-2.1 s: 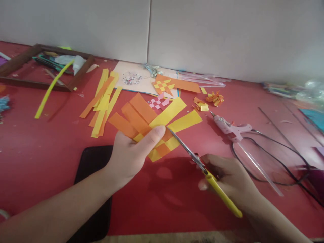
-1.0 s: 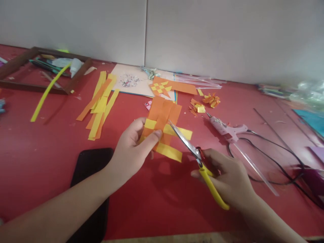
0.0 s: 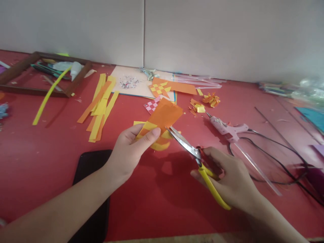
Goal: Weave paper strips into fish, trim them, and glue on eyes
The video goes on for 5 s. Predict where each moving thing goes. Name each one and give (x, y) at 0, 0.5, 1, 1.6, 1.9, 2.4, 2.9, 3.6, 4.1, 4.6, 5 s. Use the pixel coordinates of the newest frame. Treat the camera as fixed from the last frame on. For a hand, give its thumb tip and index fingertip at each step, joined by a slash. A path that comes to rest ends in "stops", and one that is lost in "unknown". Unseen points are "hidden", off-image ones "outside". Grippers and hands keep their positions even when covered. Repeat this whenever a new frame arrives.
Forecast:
orange and yellow woven paper piece: (158, 126) (158, 133) (155, 133) (157, 129) (157, 129) (156, 130) (156, 130) stops
left hand: (159, 128)/(160, 132) (154, 126)/(155, 122) (157, 132)/(156, 120) (159, 132)/(155, 120) (157, 131)/(156, 120) (157, 130)/(156, 119) (159, 130)/(157, 122) (158, 131)/(156, 122) (158, 130)/(156, 122) (160, 133)/(159, 124) (159, 133)/(159, 124)
right hand: (191, 167)/(207, 167) (192, 165)/(203, 158) (193, 162)/(203, 155) (196, 157)/(206, 153) (192, 160)/(205, 155) (190, 162)/(205, 155) (190, 164)/(203, 155) (191, 162)/(204, 157) stops

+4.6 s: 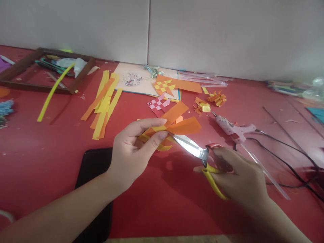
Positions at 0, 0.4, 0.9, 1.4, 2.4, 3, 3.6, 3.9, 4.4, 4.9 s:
scissors with yellow and red handles: (205, 158) (205, 158) (204, 158) (205, 158) (204, 154) (200, 146) (204, 137) (208, 138) stops
orange and yellow woven paper piece: (164, 130) (164, 129) (164, 130) (164, 131) (155, 122) (144, 121) (120, 108) (122, 106) (123, 104) (120, 103)
bunch of orange and yellow paper offcuts: hidden hidden hidden hidden hidden (156, 126) (156, 126) (153, 126) (153, 131) (149, 135)
left hand: (166, 132)/(165, 123) (165, 133)/(166, 123) (166, 134)/(167, 125) (166, 133)/(167, 124) (155, 126)/(144, 111) (148, 120)/(153, 115) (115, 104)/(113, 98) (117, 104)/(116, 96) (118, 102)/(118, 93) (116, 102)/(115, 90)
right hand: (199, 160)/(212, 159) (198, 161)/(210, 158) (196, 164)/(210, 158) (200, 160)/(212, 161) (198, 159)/(213, 159) (202, 152)/(210, 148) (201, 147)/(195, 139) (158, 131)/(154, 119) (156, 137)/(151, 127) (157, 136)/(150, 137)

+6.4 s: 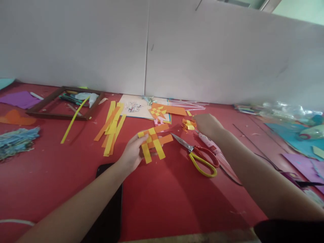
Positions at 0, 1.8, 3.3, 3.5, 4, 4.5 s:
scissors with yellow and red handles: (193, 151) (192, 151) (181, 164) (181, 165) (184, 165) (190, 151)
orange and yellow woven paper piece: (152, 141) (164, 160) (164, 154) (164, 155) (165, 151) (162, 195)
left hand: (148, 135)/(149, 134) (162, 148)/(160, 152) (157, 140)/(159, 144) (158, 141)/(160, 145) (158, 141)/(159, 146) (181, 184)/(177, 166)
right hand: (190, 121)/(191, 117) (204, 162)/(202, 160) (176, 171)/(189, 172) (176, 171)/(189, 172) (178, 170)/(191, 172) (177, 173)/(182, 165)

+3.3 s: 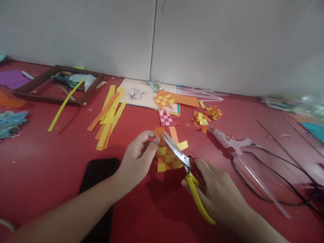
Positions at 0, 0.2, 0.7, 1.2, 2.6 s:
scissors with yellow and red handles: (188, 167) (188, 168) (193, 169) (204, 155) (228, 151)
orange and yellow woven paper piece: (168, 155) (169, 157) (170, 153) (163, 208) (173, 147)
left hand: (160, 137)/(162, 141) (162, 139)/(164, 143) (162, 138)/(163, 144) (189, 199)/(184, 170) (176, 153)/(158, 130)
right hand: (182, 176)/(200, 181) (182, 177)/(198, 180) (184, 175)/(201, 179) (184, 181)/(191, 171) (188, 163)/(203, 159)

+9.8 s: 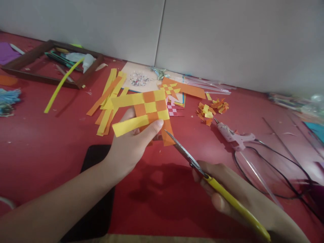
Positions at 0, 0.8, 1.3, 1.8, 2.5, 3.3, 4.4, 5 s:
scissors with yellow and red handles: (205, 174) (204, 174) (204, 174) (203, 175) (202, 174) hidden (228, 150) (271, 145)
orange and yellow woven paper piece: (150, 110) (151, 111) (150, 111) (150, 111) (150, 111) (149, 110) (182, 138) (194, 142)
left hand: (166, 121)/(156, 109) (165, 120)/(155, 110) (163, 120)/(157, 117) (163, 120)/(157, 110) (165, 120)/(156, 110) (160, 121)/(151, 119) (180, 141)/(177, 144) (172, 138)/(174, 142)
right hand: (208, 197)/(202, 190) (207, 198)/(198, 186) (205, 196)/(203, 187) (202, 189)/(205, 189) (200, 189)/(205, 193) unknown

